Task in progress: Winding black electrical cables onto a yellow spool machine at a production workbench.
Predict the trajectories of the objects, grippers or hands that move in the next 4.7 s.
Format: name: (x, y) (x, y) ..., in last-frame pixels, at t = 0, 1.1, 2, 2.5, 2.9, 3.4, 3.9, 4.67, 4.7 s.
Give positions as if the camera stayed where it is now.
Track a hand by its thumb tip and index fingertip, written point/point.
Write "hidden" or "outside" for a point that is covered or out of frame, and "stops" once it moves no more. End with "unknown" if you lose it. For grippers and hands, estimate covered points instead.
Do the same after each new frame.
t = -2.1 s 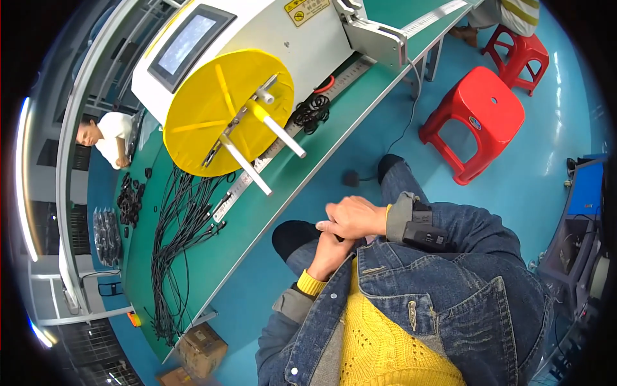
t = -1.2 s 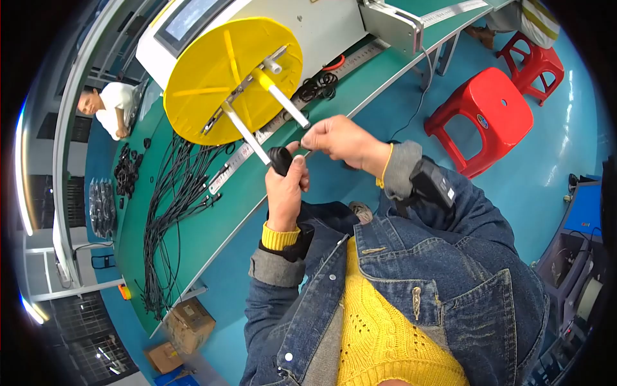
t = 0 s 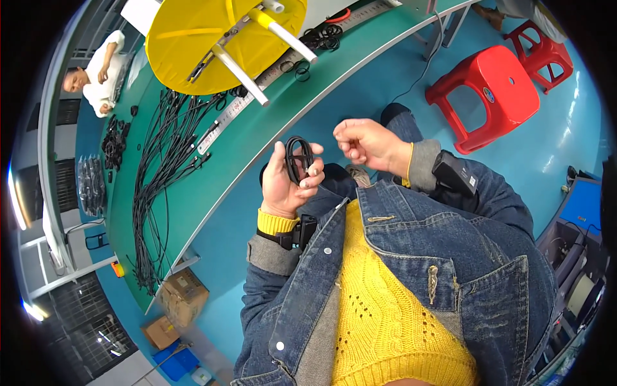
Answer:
coiled black cable: (299, 160) (318, 176) (320, 175) (175, 149) (113, 142) stops
left hand: (274, 141)/(313, 153) (306, 146)/(327, 177) (343, 189)/(340, 190) (340, 184)/(339, 183) (144, 170)/(146, 165) (211, 159)/(208, 157) (237, 142)/(235, 130) (205, 167)/(203, 158) (208, 169)/(205, 160)
right hand: (337, 139)/(335, 138) (323, 160)/(326, 152) (327, 173)/(328, 161) (310, 173)/(321, 165) (322, 177)/(333, 177) (325, 183)/(333, 182) (329, 182)/(335, 182) (223, 159)/(219, 155) (223, 159)/(219, 156)

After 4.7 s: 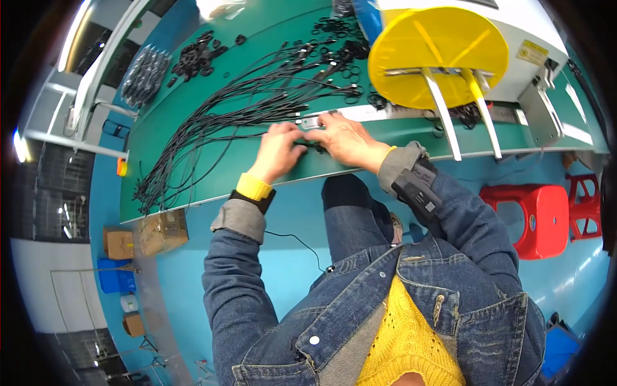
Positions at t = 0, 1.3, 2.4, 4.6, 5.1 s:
black cable: (231, 138) (236, 156) (280, 198) hidden (517, 254)
left hand: (299, 144)/(302, 135) (300, 149)/(300, 146) (375, 194)/(375, 190) (195, 182)/(188, 180) (365, 220)/(363, 172)
right hand: (325, 147)/(322, 142) (368, 122)/(358, 111) (389, 120)/(382, 111) unknown

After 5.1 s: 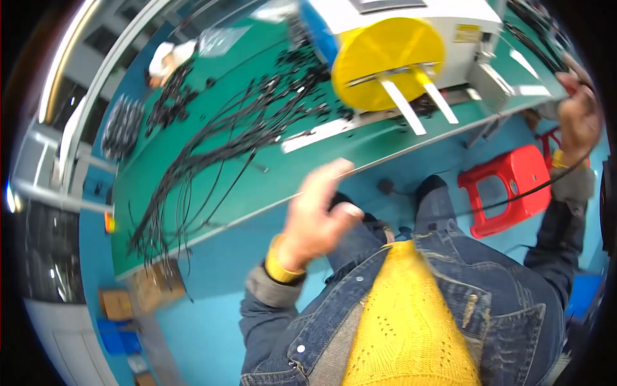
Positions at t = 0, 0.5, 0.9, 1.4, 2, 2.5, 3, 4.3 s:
black cable: (501, 203) (443, 115) (389, 91) (378, 79) (380, 89) (400, 93) (412, 97) (410, 102)
left hand: (359, 209)/(348, 170) (447, 160)/(456, 152) (377, 102)/(374, 97) (368, 89)/(365, 80) (371, 104)/(372, 95) (374, 115)/(371, 103) (395, 118)/(395, 97) (409, 113)/(394, 77)

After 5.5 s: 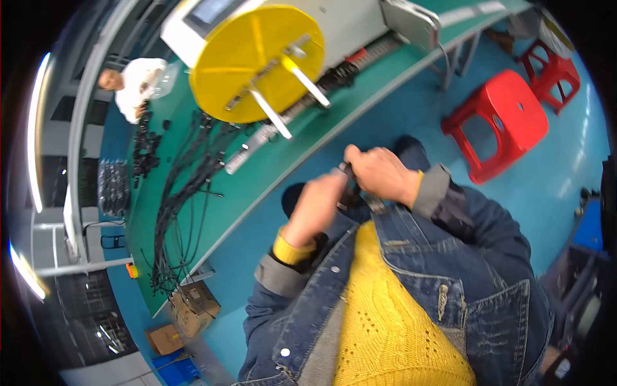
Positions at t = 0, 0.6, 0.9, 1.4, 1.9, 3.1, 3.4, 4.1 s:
black cable: (348, 185) (342, 204) (342, 188) (337, 193) (285, 207) (331, 200) (307, 195) (328, 203)
black elastic band: hidden (274, 138) (274, 138) (274, 138) hidden hidden (308, 192) hidden
left hand: (349, 187)/(342, 184) (357, 196)/(356, 208) (355, 198)/(355, 202) (351, 204)/(348, 206) (296, 200)/(299, 198) (343, 208)/(341, 205) (287, 173)/(319, 180) (316, 181)/(339, 197)
right hand: (352, 169)/(356, 160) (350, 189)/(350, 177) (340, 184)/(340, 182) (340, 191)/(337, 185) (274, 150)/(274, 138) (330, 203)/(317, 189) (328, 175)/(322, 177) (335, 192)/(336, 183)

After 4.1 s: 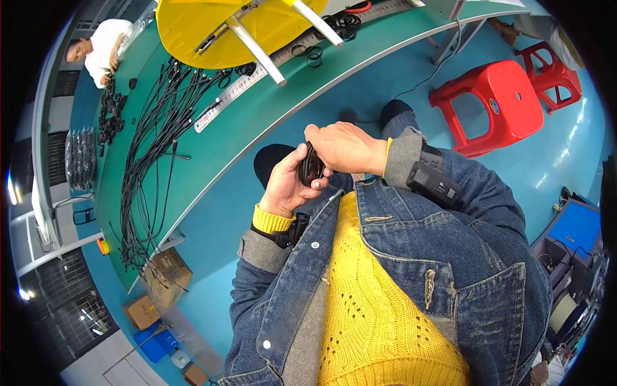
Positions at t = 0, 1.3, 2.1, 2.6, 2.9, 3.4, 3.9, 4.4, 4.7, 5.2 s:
black cable: (310, 165) (103, 132) hidden hidden hidden hidden hidden hidden hidden hidden
black cable: (165, 204) (165, 204) (172, 214) (254, 31) (250, 22) (240, 33) (238, 40) (271, 33) (289, 34) (277, 40)
left hand: (297, 140)/(323, 159) (125, 161)/(127, 161) (237, 182)/(238, 184) (246, 53)/(242, 49) (232, 40)/(233, 36) (225, 50)/(225, 45) (225, 69)/(219, 56) (251, 62)/(240, 40) (279, 31)/(275, 4) (263, 51)/(247, 18)
right hand: (319, 153)/(320, 142) (330, 163)/(340, 166) (296, 161)/(273, 137) (334, 15)/outside (302, 6)/(307, 1) (373, 78)/(380, 80) (375, 103)/(380, 106) (371, 91)/(375, 91) (312, 48)/(326, 45) (303, 39)/(312, 51)

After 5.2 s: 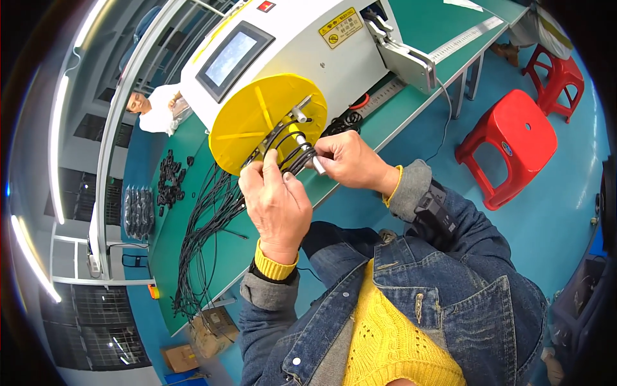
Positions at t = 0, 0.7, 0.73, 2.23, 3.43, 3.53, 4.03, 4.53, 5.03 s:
black cable: (296, 157) (297, 153) (296, 156) (345, 258) (328, 231) (325, 226) (301, 220) (339, 236) (308, 232)
black elastic band: (330, 161) (330, 161) (330, 161) (330, 161) hidden hidden (321, 229) (315, 231) (309, 232)
left hand: (284, 175)/(270, 151) (290, 171)/(275, 148) (293, 170)/(278, 148) (356, 242)/(361, 248) (346, 235)/(343, 237) (341, 227)/(340, 228) (319, 218)/(319, 218) (353, 243)/(351, 241) (331, 247)/(332, 230)
right hand: (311, 159)/(320, 165) (305, 170)/(299, 130) (304, 167)/(299, 129) (348, 234)/(348, 224) (329, 176)/(330, 166) (325, 170)/(327, 161) (335, 229)/(331, 234) (342, 232)/(332, 222) (337, 213)/(343, 216)

